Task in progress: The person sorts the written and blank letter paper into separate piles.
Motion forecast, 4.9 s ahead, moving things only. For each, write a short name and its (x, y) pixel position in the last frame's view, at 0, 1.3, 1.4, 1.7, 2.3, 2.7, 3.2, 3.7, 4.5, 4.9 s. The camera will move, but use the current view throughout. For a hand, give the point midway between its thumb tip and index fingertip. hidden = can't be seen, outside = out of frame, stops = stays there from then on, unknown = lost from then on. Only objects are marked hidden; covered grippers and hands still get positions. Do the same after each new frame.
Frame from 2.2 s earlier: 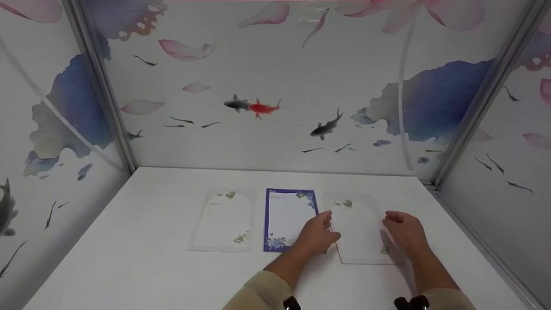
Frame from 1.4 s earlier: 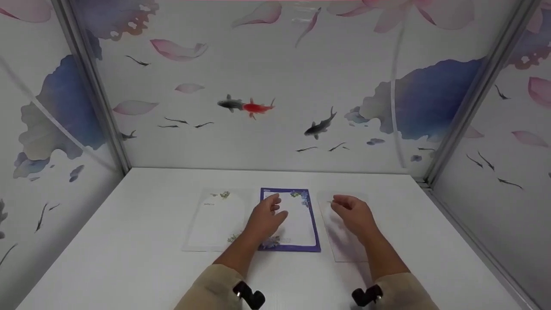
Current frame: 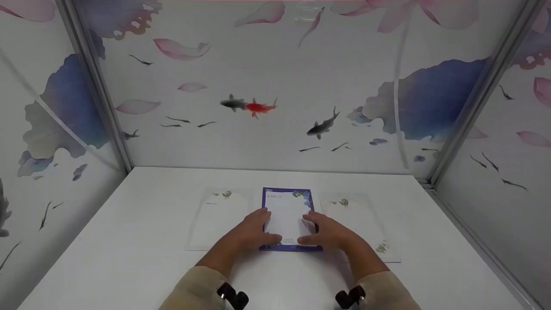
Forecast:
blue-bordered letter paper with writing: (289, 219) (289, 218) (289, 218) (290, 217) (290, 224) (290, 224) (291, 223) (289, 224) (287, 220) (275, 215)
left hand: (280, 224) (279, 224) (278, 223) (277, 222) (277, 221) (283, 231) (281, 227) (279, 219) (267, 210) (253, 204)
right hand: (303, 228) (308, 226) (309, 226) (311, 225) (310, 221) (305, 233) (306, 230) (308, 220) (317, 212) (306, 209)

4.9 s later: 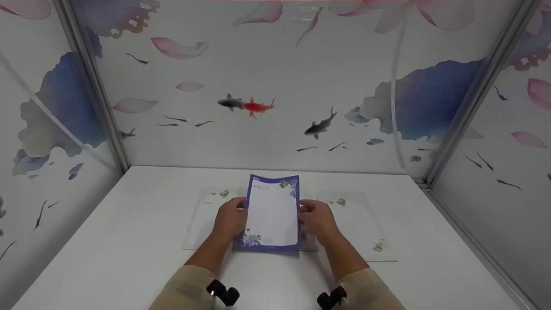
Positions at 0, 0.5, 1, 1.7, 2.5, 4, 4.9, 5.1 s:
blue-bordered letter paper with writing: (272, 214) (240, 211) (226, 216) (222, 220) (217, 219) stops
cream floral letter paper with writing: (306, 220) (306, 220) (306, 220) (306, 220) (306, 220) (306, 220) (286, 220) (286, 217)
left hand: (250, 204) (217, 204) (202, 208) (198, 210) (231, 198) (279, 217) (282, 228) (282, 227)
right hand: (303, 208) (274, 208) (257, 213) (250, 215) (279, 206) (308, 219) (305, 230) (306, 229)

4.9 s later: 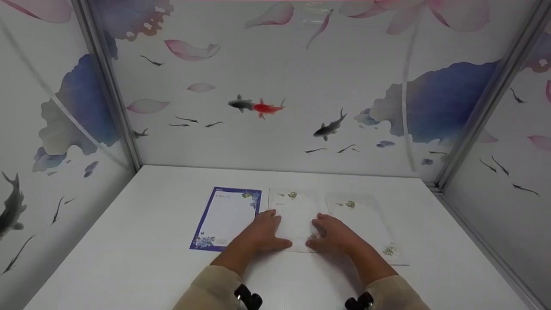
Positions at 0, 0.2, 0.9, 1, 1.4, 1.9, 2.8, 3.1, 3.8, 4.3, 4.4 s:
cream floral letter paper with writing: (296, 220) (296, 217) (297, 216) (297, 216) (297, 217) (297, 213) (284, 203) (271, 203) (241, 210) (233, 215) (234, 215)
left hand: (290, 229) (290, 228) (287, 228) (287, 228) (286, 226) (276, 211) (261, 206) (248, 204) (218, 208) (212, 213) (212, 214)
right hand: (313, 232) (314, 231) (317, 235) (317, 235) (319, 232) (325, 217) (314, 211) (302, 210) (272, 212) (262, 219) (261, 219)

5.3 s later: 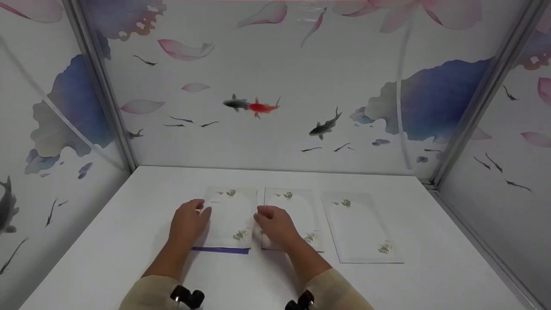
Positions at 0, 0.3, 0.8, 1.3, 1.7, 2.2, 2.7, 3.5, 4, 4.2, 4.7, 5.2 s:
left hand: (212, 205) (232, 199) (265, 200) (280, 201) (286, 216) (289, 230) (289, 230) (286, 225) (284, 223) (282, 222) (273, 209) (271, 210)
right hand: (260, 211) (275, 206) (311, 204) (321, 206) (312, 219) (309, 233) (310, 234) (312, 229) (312, 229) (313, 228) (322, 215) (325, 212)

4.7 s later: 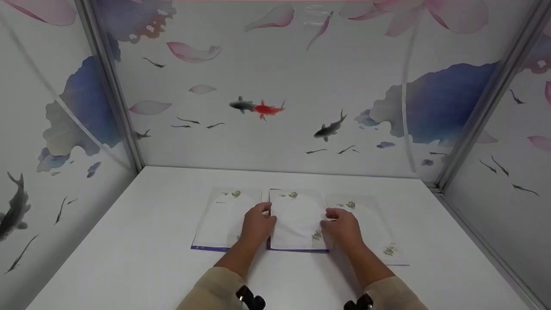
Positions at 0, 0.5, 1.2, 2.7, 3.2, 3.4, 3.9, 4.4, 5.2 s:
blank cream floral letter paper: (299, 219) (299, 213) (321, 210) (364, 228) stops
left hand: (278, 210) (276, 211) (297, 211) (342, 226) (338, 223) (331, 218) (295, 203) (269, 198) (283, 214)
right hand: (327, 217) (330, 213) (352, 212) (404, 229) (395, 221) (382, 215) (352, 204) (330, 199) (316, 220)

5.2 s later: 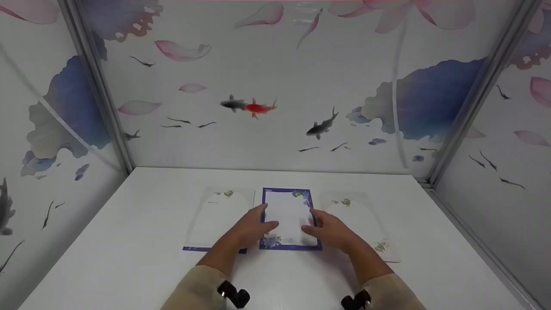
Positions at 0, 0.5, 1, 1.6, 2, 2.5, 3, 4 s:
left hand: (276, 213) (283, 228) unknown
right hand: (309, 218) (304, 232) unknown

